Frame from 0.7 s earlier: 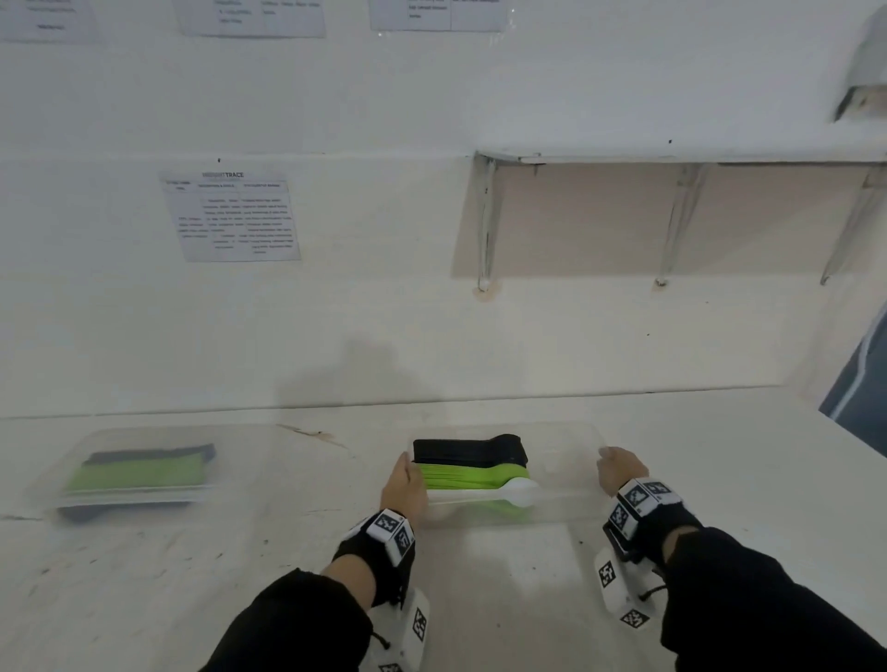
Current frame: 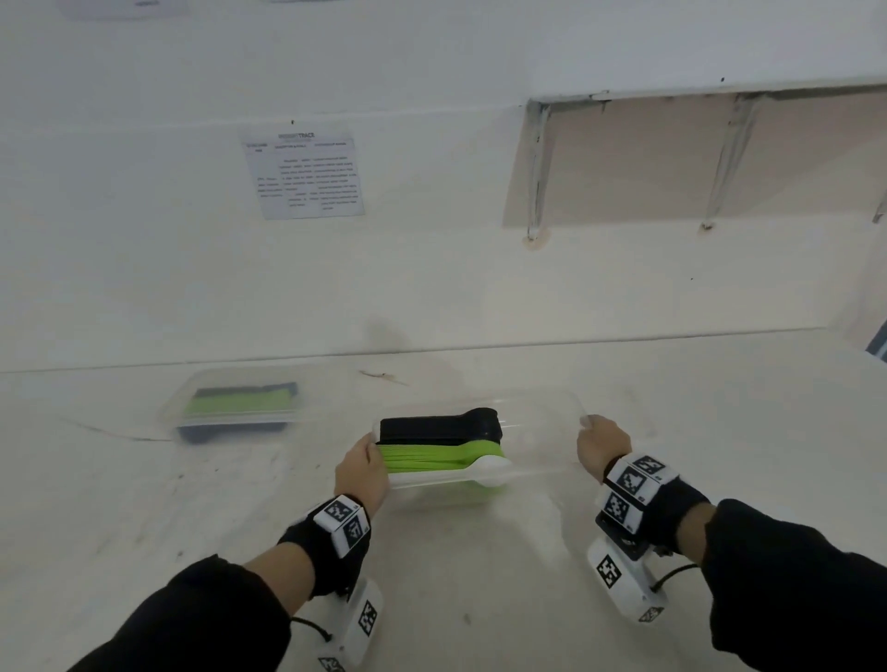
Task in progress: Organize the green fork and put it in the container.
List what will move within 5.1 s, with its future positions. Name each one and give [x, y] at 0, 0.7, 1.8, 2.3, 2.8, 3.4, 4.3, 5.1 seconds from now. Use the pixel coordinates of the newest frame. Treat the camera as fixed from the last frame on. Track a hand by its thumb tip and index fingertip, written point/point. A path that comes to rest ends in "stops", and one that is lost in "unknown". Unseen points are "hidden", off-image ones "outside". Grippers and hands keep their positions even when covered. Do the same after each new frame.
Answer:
clear plastic container with black, green and white cutlery: [480, 452] [415, 518] hidden hidden hidden [417, 519] stops
clear plastic lid: hidden [545, 426] [538, 405] [543, 405] [533, 371] [436, 423] [406, 499] [409, 500]
left hand: [367, 443]/[376, 440] [280, 509]/[291, 497] unknown
right hand: [591, 431]/[585, 429] [527, 506]/[534, 494] [617, 383]/[619, 380] [621, 390]/[632, 384] [625, 358]/[625, 359] [539, 417]/[558, 397] [521, 465]/[535, 466] [530, 470]/[533, 455]

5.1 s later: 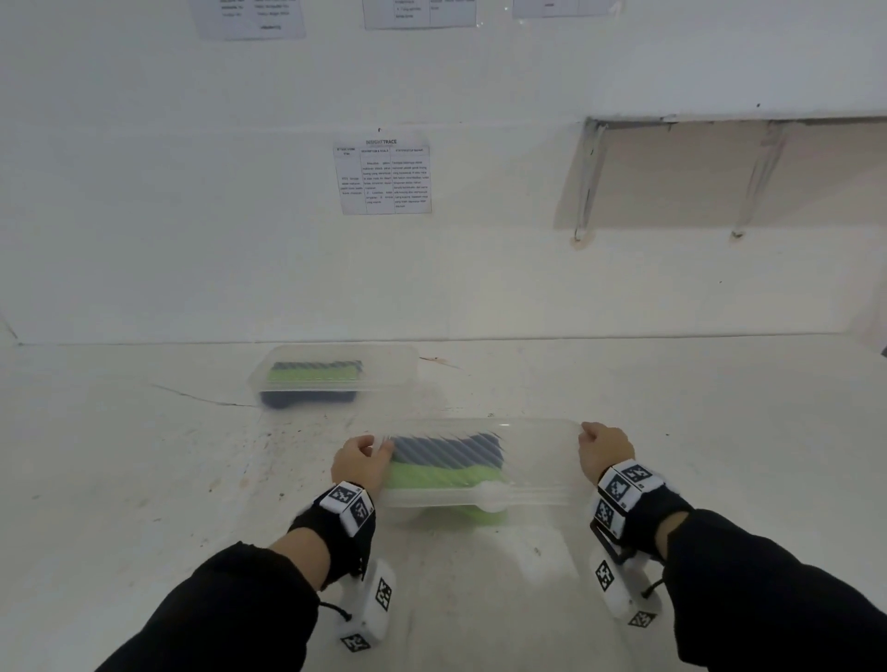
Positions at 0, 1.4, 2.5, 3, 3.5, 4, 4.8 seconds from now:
clear plastic container with black, green and white cutlery: [481, 478] [480, 476] [485, 480] [497, 416] [528, 371] stops
clear plastic lid: [481, 456] [480, 456] [485, 462] [498, 402] [529, 357] stops
left hand: [387, 442]/[369, 442] [388, 446]/[369, 436] [400, 459]/[367, 447] [438, 448]/[420, 407] [482, 390]/[468, 359] [487, 389]/[459, 364] [480, 392]/[439, 363]
right hand: [587, 433]/[587, 423] [563, 441]/[580, 419] [561, 450]/[588, 428] [571, 396]/[595, 389] [593, 354]/[609, 350] stops

